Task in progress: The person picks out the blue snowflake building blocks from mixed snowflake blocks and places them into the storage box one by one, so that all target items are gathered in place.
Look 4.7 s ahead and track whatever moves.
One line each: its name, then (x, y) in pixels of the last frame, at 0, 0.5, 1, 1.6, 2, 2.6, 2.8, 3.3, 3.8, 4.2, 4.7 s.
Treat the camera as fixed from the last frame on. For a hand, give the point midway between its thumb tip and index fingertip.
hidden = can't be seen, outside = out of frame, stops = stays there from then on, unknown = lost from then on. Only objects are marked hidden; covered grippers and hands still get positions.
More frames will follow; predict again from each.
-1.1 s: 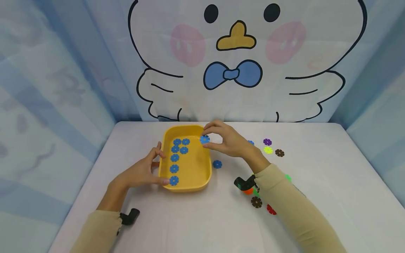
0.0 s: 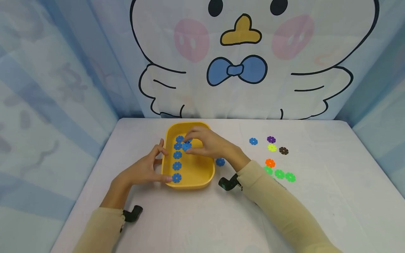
blue snowflake block: (187, 147) (186, 150) (187, 153) (188, 155) stops
right hand: (186, 148) (185, 151) (186, 154) (186, 156) (186, 154) (192, 148) (198, 149) (210, 152) (222, 150) (222, 154) (221, 160)

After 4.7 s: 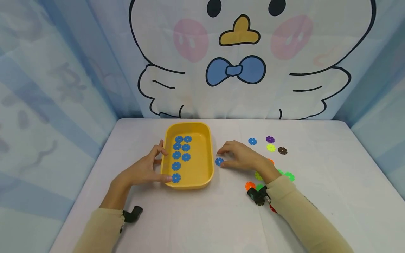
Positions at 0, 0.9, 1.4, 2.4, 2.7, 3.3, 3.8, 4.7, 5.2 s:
blue snowflake block: (219, 162) (220, 162) (221, 160) (219, 148) (214, 148) (199, 151) (189, 158) (185, 164) (186, 167)
right hand: (220, 160) (219, 162) (221, 161) (218, 150) (214, 150) (198, 153) (190, 160) (184, 166) (186, 168)

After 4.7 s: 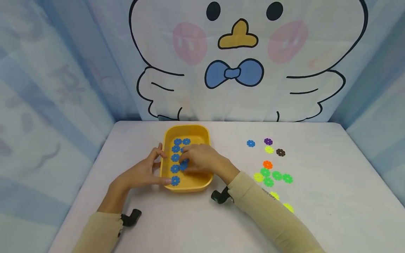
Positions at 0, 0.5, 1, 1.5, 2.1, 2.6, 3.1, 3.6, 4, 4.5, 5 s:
right hand: (183, 168) (185, 170) (185, 170) (184, 167) (192, 159) (203, 157) (218, 149) (231, 150) (243, 147) (248, 144) (249, 144)

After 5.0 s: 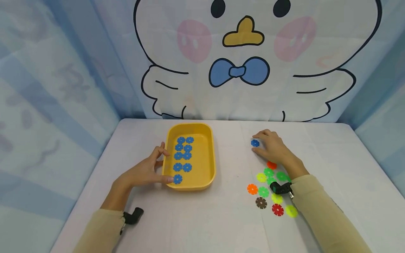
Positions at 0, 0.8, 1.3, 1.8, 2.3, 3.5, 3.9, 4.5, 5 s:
blue snowflake block: (255, 143) (258, 145) (256, 149) (256, 152) (251, 151) (220, 148) (209, 153) (196, 162) (188, 169)
right hand: (253, 144) (256, 144) (253, 149) (252, 154) (247, 154) (217, 151) (206, 156) (193, 166) (187, 173)

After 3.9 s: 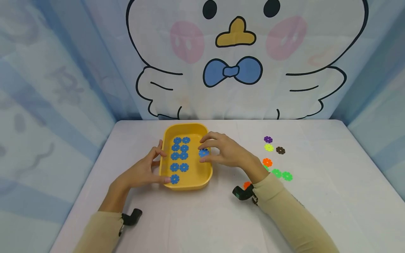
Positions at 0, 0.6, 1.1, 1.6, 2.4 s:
blue snowflake block: (204, 153) (191, 162) (184, 168) (185, 173) (185, 177)
right hand: (201, 156) (189, 165) (183, 173) (183, 178) (182, 180)

